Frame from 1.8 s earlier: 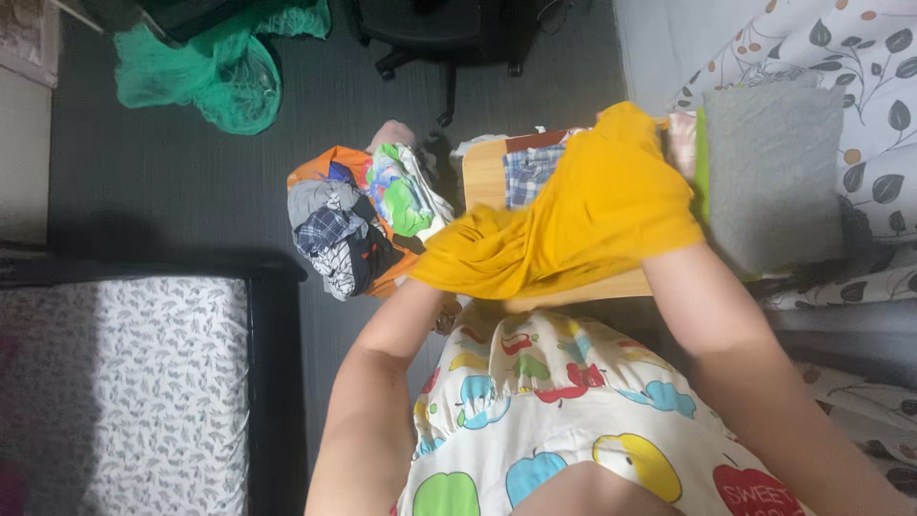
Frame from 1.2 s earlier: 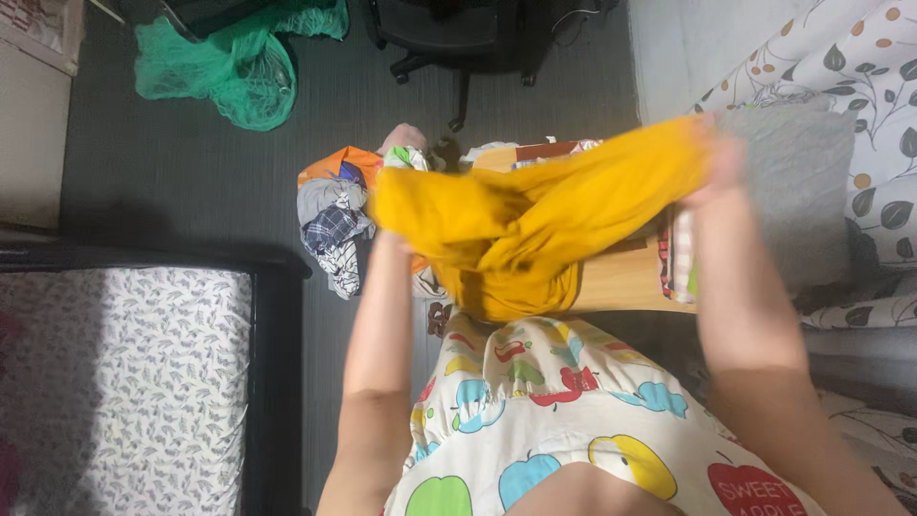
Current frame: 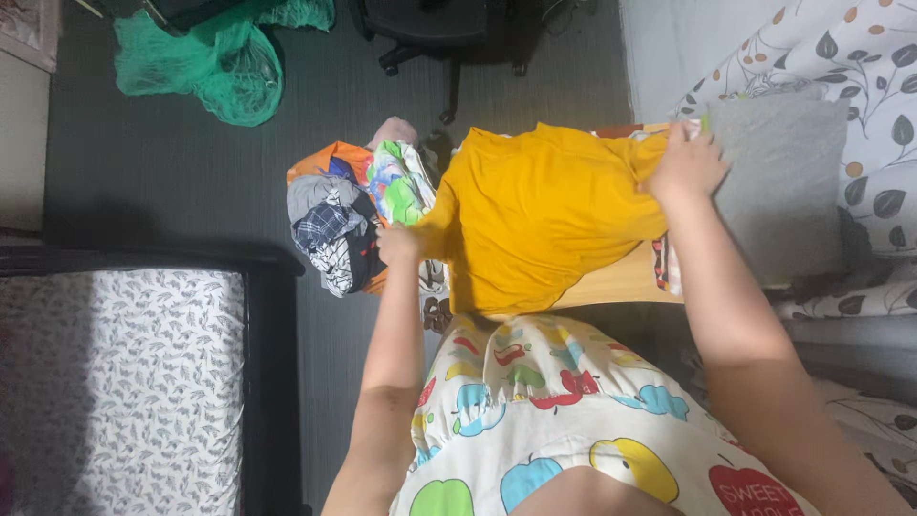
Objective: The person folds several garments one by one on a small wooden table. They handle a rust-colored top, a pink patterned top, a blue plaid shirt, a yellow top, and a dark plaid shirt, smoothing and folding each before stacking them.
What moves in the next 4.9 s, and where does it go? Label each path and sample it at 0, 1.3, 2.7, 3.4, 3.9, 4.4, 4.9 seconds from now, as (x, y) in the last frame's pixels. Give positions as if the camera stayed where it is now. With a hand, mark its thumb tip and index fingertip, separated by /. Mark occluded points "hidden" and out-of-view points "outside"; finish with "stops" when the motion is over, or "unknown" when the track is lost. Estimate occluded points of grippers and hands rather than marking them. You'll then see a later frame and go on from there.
mustard yellow top: (537, 212) (528, 241) (526, 266) (515, 248) (520, 255) (531, 230) (502, 172)
left hand: (406, 219)/(389, 226) (467, 202)/(459, 209) (535, 240)/(526, 191) (490, 190)/(494, 177) (503, 208)/(509, 197) (510, 221)/(500, 202) (392, 163)/(401, 148)
right hand: (642, 185)/(681, 126) (557, 192)/(567, 182) (539, 204)/(532, 214) (534, 201)/(545, 183) (532, 205)/(531, 149) (552, 162)/(545, 151) (631, 79)/(632, 53)

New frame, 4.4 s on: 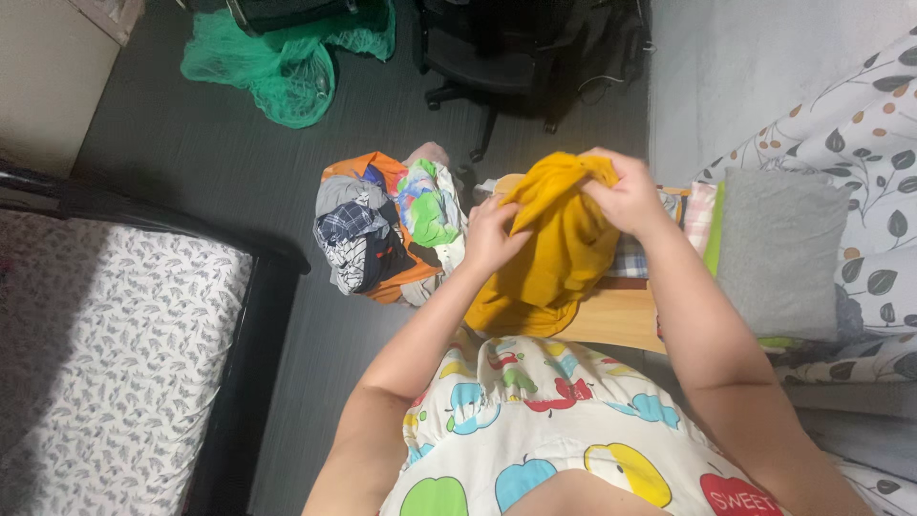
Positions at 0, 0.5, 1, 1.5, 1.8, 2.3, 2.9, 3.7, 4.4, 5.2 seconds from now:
mustard yellow top: (547, 247) (535, 176) (574, 176) (537, 210) (557, 217) (579, 184) (601, 188) (587, 217) (550, 198) (571, 162)
left hand: (527, 237)/(520, 217) (435, 149)/(447, 135) (472, 179)/(466, 176) (421, 153)/(420, 138) (435, 239)/(429, 219) (501, 193)/(514, 187) (460, 203)/(486, 179) (485, 218)/(480, 196) (474, 202)/(483, 178) (461, 166)/(461, 123)
right hand: (579, 182)/(574, 171) (666, 111)/(669, 89) (717, 109)/(725, 94) (656, 200)/(649, 164) (699, 185)/(690, 165) (727, 123)/(725, 90) (768, 116)/(759, 85) (744, 160)/(736, 160) (673, 155)/(601, 142) (664, 163)/(685, 126)

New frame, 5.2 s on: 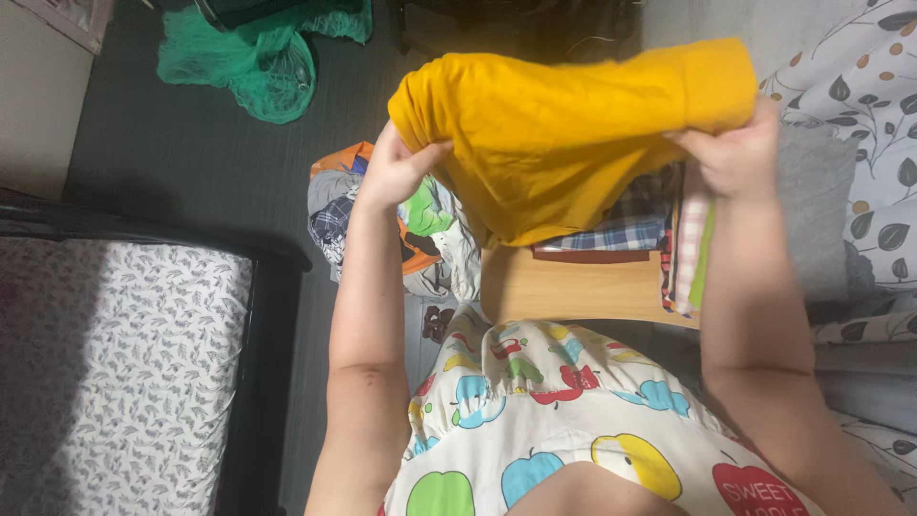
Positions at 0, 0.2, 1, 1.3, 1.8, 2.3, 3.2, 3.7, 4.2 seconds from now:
mustard yellow top: (559, 132) (577, 147) (607, 147) (561, 222) (561, 193) (564, 183) (613, 159) (585, 180) (585, 180)
left hand: (446, 147)/(442, 101) (448, 153)/(458, 121) (466, 232)/(478, 218) (478, 299)/(492, 293) (496, 206)/(487, 207) (522, 229)/(503, 247) (590, 247)/(594, 206) (553, 237)/(543, 201) (438, 269)/(402, 253)
right hand: (658, 123)/(678, 81) (688, 130)/(715, 78) (705, 246)/(689, 243) (620, 282)/(605, 276) (607, 194)/(634, 187) (589, 218)/(599, 206) (586, 247)/(611, 187) (557, 224)/(564, 183) (442, 240)/(435, 213)

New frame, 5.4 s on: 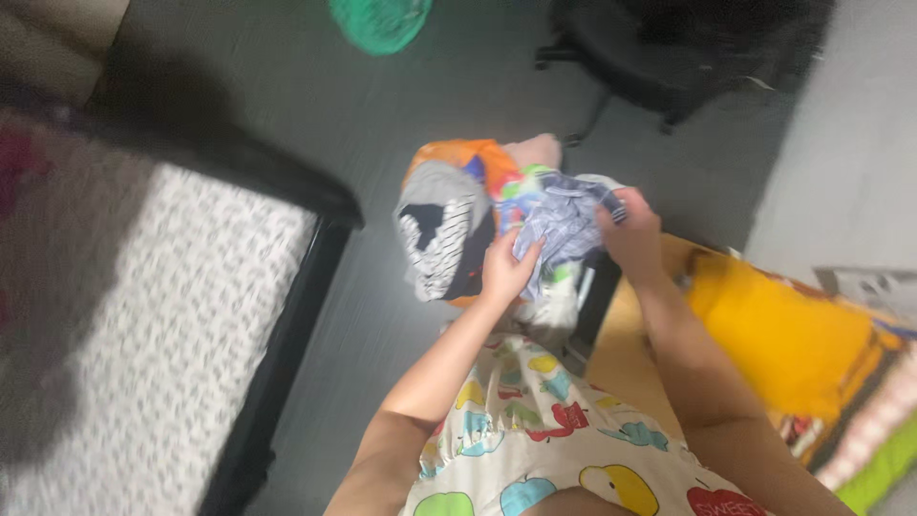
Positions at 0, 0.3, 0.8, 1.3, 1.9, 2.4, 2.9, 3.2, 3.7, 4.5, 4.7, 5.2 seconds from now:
dark blue plaid garment: (566, 218) (703, 296) (784, 340) (824, 406) (809, 438) (842, 440) (907, 498) (907, 445) (910, 475) outside (910, 483) outside
left hand: (537, 249)/(531, 239) (610, 260)/(621, 243) (614, 241)/(632, 216) (797, 403)/(787, 355) (676, 295)/(625, 272) (758, 357)/(761, 333) (703, 334)/(666, 314) (644, 278)/(673, 241) (760, 399)/(784, 351) (710, 320)/(688, 304) (788, 309)/(778, 281) (797, 414)/(850, 408)
right hand: (600, 206)/(612, 200) (762, 260)/(778, 258) (888, 357)/(904, 333) (850, 352)/(827, 344) (883, 353)/(907, 354) (817, 365)/(821, 351) (902, 392)/(910, 376) outside (837, 386)/(860, 378) outside (858, 343)/(875, 327) (810, 420)/(836, 354)

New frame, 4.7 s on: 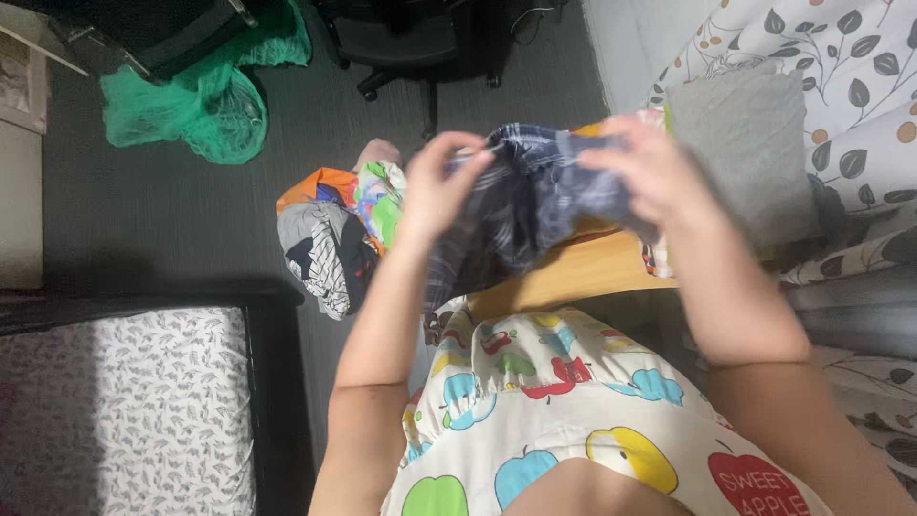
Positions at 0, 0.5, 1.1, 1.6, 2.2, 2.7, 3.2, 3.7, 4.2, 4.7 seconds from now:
dark blue plaid garment: (523, 198) (569, 183) (644, 72) (559, 175) (550, 183) (557, 171) (529, 223) stops
navy shorts with red patch: (358, 268) (358, 268) (358, 268) (358, 268) (358, 268) (358, 268) (358, 268) (376, 286) (385, 292) (405, 258)
white garment with black stripes: (324, 269) (324, 269) (324, 269) (324, 269) (324, 269) (324, 269) (324, 269) (324, 269) (324, 269) (376, 283)
light grey garment: (307, 222) (307, 222) (307, 222) (307, 222) (307, 222) (307, 222) (307, 222) (307, 222) (307, 222) (354, 267)
left hand: (492, 155)/(483, 142) (526, 219)/(549, 193) (530, 173)/(562, 152) (535, 261)/(545, 245) (515, 198)/(490, 204) (533, 201)/(501, 198) (447, 261)/(425, 262) (393, 299)/(380, 303) (412, 303)/(382, 296) (428, 322)/(414, 303)
right hand: (594, 160)/(600, 143) (568, 226)/(550, 169) (663, 153)/(651, 122) (604, 249)/(605, 225) (575, 187)/(600, 174) (598, 188)/(633, 158) (452, 237)/(445, 216) (392, 288)/(382, 270) (409, 280)/(411, 279) (450, 232)/(435, 236)

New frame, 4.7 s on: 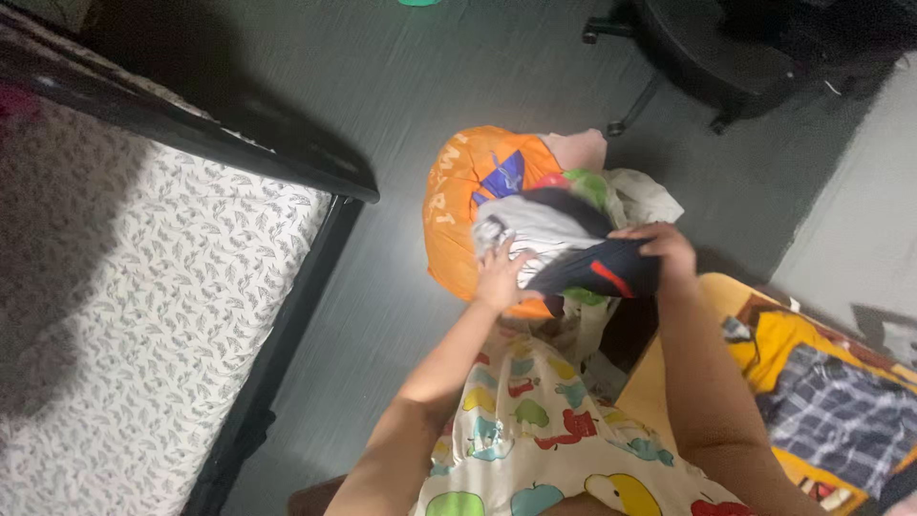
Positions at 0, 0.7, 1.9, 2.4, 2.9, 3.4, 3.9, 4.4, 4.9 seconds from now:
navy shorts with red patch: (602, 265) (631, 296) outside outside (916, 500) (854, 391) (804, 338) outside (810, 485)
white garment with black stripes: (537, 255) (579, 306) (595, 299) stops
light grey garment: (523, 221) (609, 362) hidden hidden hidden hidden hidden hidden hidden
left hand: (532, 294)/(527, 265) (562, 255)/(548, 252) (670, 293)/(695, 275) (898, 379)/outside (761, 348)/(776, 333) (652, 379)/(645, 357) (606, 276)/(589, 237) (733, 469)/(791, 435) (745, 417)/(734, 400)
right hand: (648, 252)/(624, 239) (617, 283)/(626, 251) outside (888, 437)/(875, 400) outside/(885, 453) outside outside outside (905, 501)/(906, 452)

